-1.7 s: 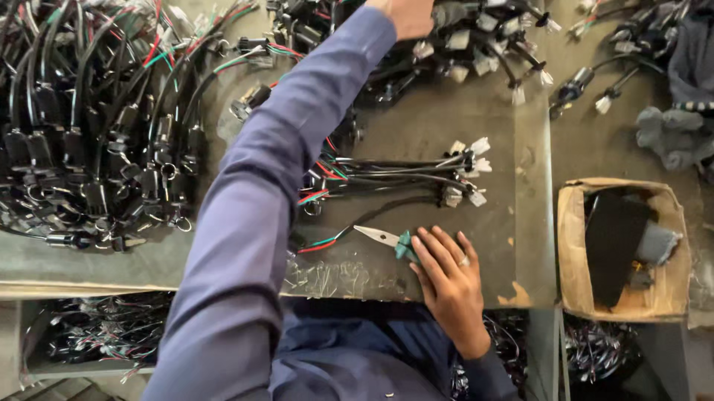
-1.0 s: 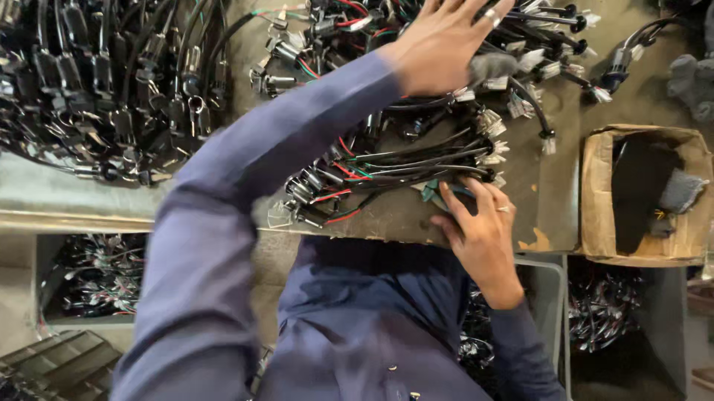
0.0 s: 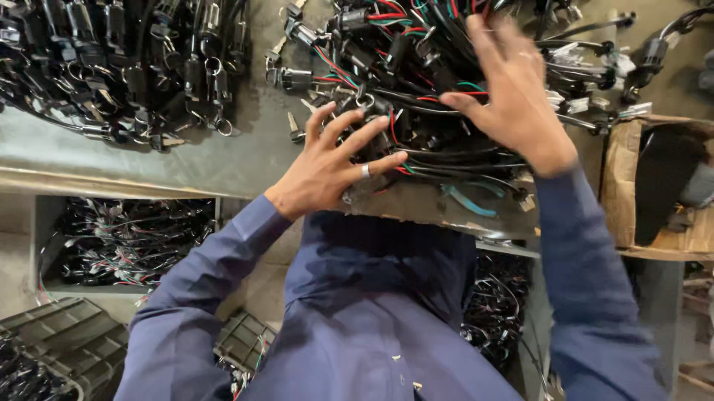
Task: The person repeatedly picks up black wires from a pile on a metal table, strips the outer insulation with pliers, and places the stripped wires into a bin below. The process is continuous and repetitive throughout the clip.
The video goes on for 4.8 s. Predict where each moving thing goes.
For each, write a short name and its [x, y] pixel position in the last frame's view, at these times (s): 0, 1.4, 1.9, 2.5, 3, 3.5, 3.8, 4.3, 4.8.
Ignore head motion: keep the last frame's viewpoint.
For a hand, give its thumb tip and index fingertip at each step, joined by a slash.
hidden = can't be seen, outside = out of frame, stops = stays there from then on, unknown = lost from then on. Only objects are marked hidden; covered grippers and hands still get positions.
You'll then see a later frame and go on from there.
teal-handled needle-nose pliers: [460, 194] [460, 194] [460, 194] [460, 194] [460, 194] [460, 194] [460, 194] [460, 194] [489, 253]
bunch of black wired key switches: [446, 61] [430, 99] stops
key switch with black cable: hidden [482, 297] [469, 280] [504, 208] [493, 249] [493, 208] [486, 219] [510, 221] [453, 170]
left hand: [371, 189]/[409, 156] [402, 267]/[412, 272] [423, 280]/[434, 255] [432, 267]/[436, 258] [421, 261]/[426, 231] [408, 233]/[417, 219] [417, 249]/[419, 222] [434, 246]/[428, 218] [394, 216]/[406, 200]
right hand: [445, 100]/[484, 15] [699, 291]/[661, 320] [586, 266]/[545, 285] [457, 247]/[436, 241] [429, 254]/[437, 242] [439, 255]/[427, 238] [414, 268]/[412, 239] [429, 257]/[434, 241] [469, 274]/[485, 248]

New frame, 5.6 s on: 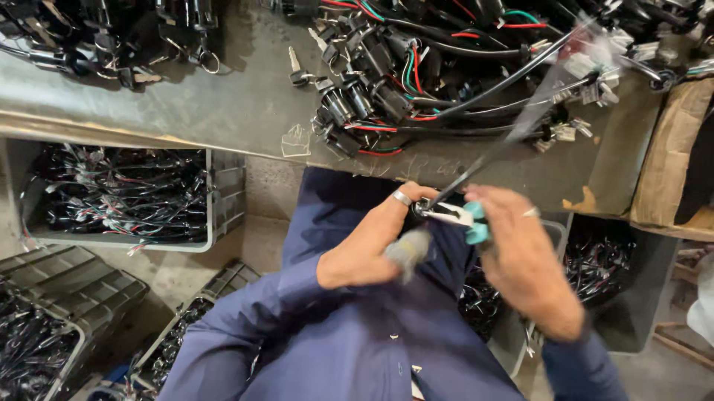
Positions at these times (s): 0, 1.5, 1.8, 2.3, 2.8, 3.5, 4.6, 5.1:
teal-handled needle-nose pliers: [470, 221] [436, 222] [439, 216] [481, 157] [495, 146] stops
key switch with black cable: [491, 154] [484, 140] [467, 134] [462, 124] hidden hidden hidden hidden
key switch with black cable: hidden hidden hidden hidden [516, 173] [664, 218] [512, 208] [524, 224]
left hand: [419, 229]/[436, 195] [389, 214]/[396, 180] [402, 227]/[402, 184] [379, 119]/[408, 98] [450, 221]/[464, 192] [445, 259]/[466, 227] [443, 225]/[448, 188] [439, 239]/[452, 207]
right hand: [489, 240]/[476, 199] [437, 241]/[440, 215] [430, 228]/[439, 211] [488, 176]/[494, 143] outside/[620, 64] outside [478, 221]/[482, 207] [450, 221]/[459, 216]

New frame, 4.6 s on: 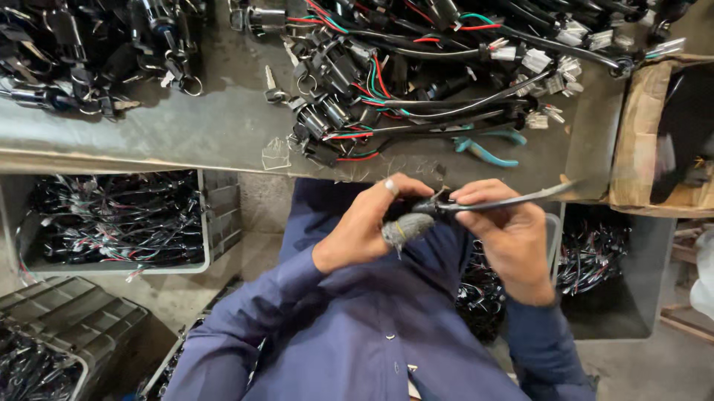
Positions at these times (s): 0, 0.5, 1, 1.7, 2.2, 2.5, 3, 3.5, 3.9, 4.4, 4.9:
teal-handled needle-nose pliers: [472, 144] [472, 144] [472, 144] [472, 144] [469, 244] [449, 223] [437, 222] [428, 223] [419, 220] [416, 220] [466, 174]
key switch with black cable: [491, 204] [504, 217] [520, 173] [453, 172] [478, 141] [512, 200] [439, 121] [442, 132] [443, 139] [430, 127] [440, 112]
left hand: [427, 227]/[427, 190] [425, 240]/[433, 208] [410, 199]/[410, 176] [415, 198]/[417, 175] [400, 193]/[413, 179] [409, 213]/[427, 197] [404, 229]/[405, 199] [398, 225]/[392, 212] [371, 224]/[372, 195] [376, 224]/[368, 189] [307, 137]/[328, 97]
right hand: [461, 219]/[464, 206] [433, 221]/[443, 216] [422, 227]/[417, 198] [445, 197]/[471, 182] [449, 265]/[458, 236] [457, 239]/[449, 210] [453, 247]/[442, 208] [443, 240]/[430, 214] [427, 240]/[427, 221] [416, 233]/[415, 214] [471, 184]/[478, 148]

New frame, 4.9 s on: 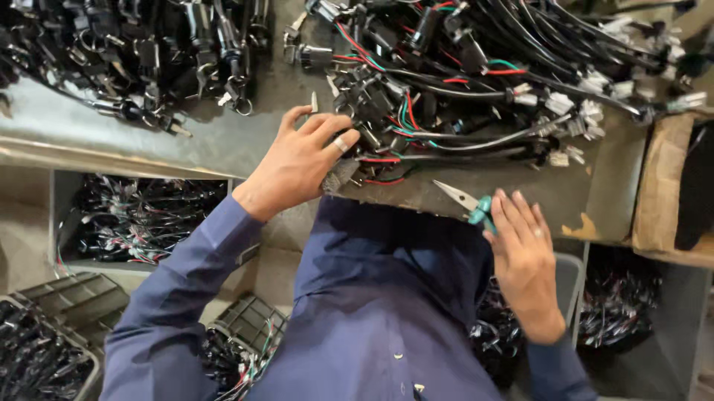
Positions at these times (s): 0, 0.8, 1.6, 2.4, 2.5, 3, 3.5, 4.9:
teal-handled needle-nose pliers: [480, 211] [492, 174] stops
key switch with black cable: hidden [444, 137] [452, 269] [531, 215] [526, 227] [545, 206] [540, 227] [541, 230]
left hand: [334, 168]/[357, 135] [344, 146]/[367, 127] [441, 252]/[447, 256] [439, 251]/[441, 252] [440, 251]/[440, 251] [445, 243]/[445, 244] [428, 246]/[439, 205] [465, 260]/[473, 232]
right hand: [485, 221]/[492, 188] [441, 189]/[436, 175] [525, 332]/[492, 329] [642, 201]/[575, 185] [693, 209]/[623, 170] [542, 210]/[504, 220] [472, 234]/[478, 222] [455, 256]/[449, 238]

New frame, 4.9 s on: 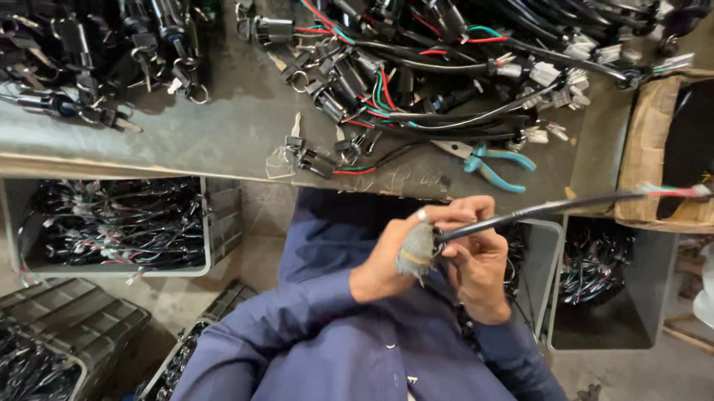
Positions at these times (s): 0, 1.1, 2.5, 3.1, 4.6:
teal-handled needle-nose pliers: [479, 159] [450, 230] [427, 238] [416, 245] [456, 163]
key switch with black cable: [535, 211] [501, 202] [460, 166] [462, 167] [429, 155]
left hand: [457, 244]/[464, 215] [423, 235]/[435, 204] [383, 227]/[382, 200] [373, 239]/[379, 202] [367, 102]/[380, 82]
right hand: [447, 242]/[440, 221] [457, 250]/[444, 216] [435, 248]/[434, 231] [414, 260]/[413, 232] [414, 211]/[410, 173]

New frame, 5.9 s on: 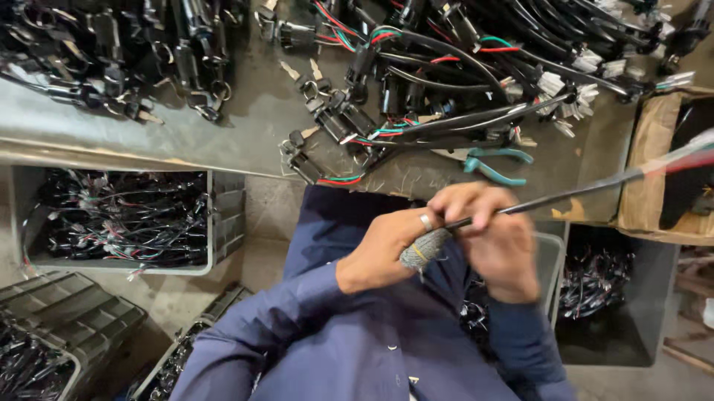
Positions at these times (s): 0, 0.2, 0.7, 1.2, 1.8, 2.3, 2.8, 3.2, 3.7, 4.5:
teal-handled needle-nose pliers: [476, 162] [476, 162] [476, 162] [476, 162] [476, 162] [471, 161] [444, 236] [464, 237] [450, 235] [440, 246]
key switch with black cable: [547, 200] [533, 206] [530, 252] [533, 232] [494, 155] [478, 139] [511, 167] [527, 182] [459, 151] [478, 157]
left hand: [441, 240]/[441, 232] [442, 239]/[443, 224] [431, 243]/[441, 209] [437, 235]/[437, 207] [449, 241]/[450, 208] [421, 211]/[416, 194] [421, 221]/[431, 202] [426, 242]/[440, 216] [420, 232]/[415, 217] [394, 237]/[399, 208]
right hand: [595, 195]/[536, 202] [482, 221]/[473, 199] [445, 233]/[454, 223] [451, 238]/[442, 214] [443, 244]/[444, 222] [467, 184]/[495, 154] [446, 260]/[448, 223] [462, 236]/[456, 212] [469, 249]/[458, 214] [443, 262]/[444, 237]

